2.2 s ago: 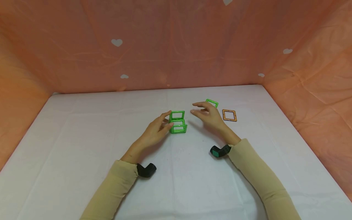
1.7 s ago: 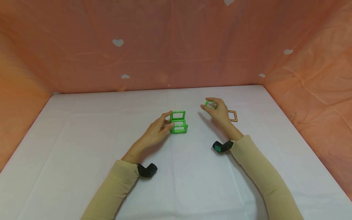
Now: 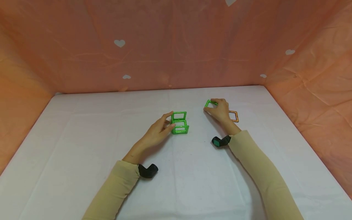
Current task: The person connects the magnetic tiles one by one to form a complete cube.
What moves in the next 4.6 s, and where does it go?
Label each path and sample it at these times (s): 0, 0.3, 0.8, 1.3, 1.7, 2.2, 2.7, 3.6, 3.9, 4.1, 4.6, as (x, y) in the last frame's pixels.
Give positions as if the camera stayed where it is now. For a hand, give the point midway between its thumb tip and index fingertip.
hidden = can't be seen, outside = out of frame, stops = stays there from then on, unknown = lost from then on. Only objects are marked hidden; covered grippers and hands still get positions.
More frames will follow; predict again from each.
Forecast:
green square magnetic tile: (211, 106) (210, 105) (208, 105) (205, 105) (201, 108) (197, 111) (195, 115) (191, 121) (189, 121) stops
right hand: (206, 104) (206, 103) (204, 101) (203, 101) (200, 105) (196, 107) (194, 111) (189, 118) (188, 119) stops

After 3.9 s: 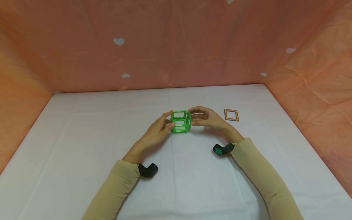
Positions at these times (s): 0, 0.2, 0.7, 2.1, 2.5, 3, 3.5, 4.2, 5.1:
right hand: (188, 118) (188, 118) (187, 118) (203, 112) (214, 109) (224, 112) (226, 115) (226, 114) (218, 114)

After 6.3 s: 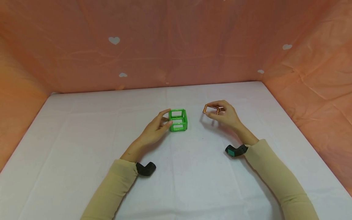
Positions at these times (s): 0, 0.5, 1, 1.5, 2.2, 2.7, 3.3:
orange square magnetic tile: (211, 110) (205, 111) (201, 112) (194, 113) (185, 114) (180, 115) (179, 115)
right hand: (205, 110) (200, 111) (195, 112) (187, 114) (179, 115) (174, 116) (173, 116)

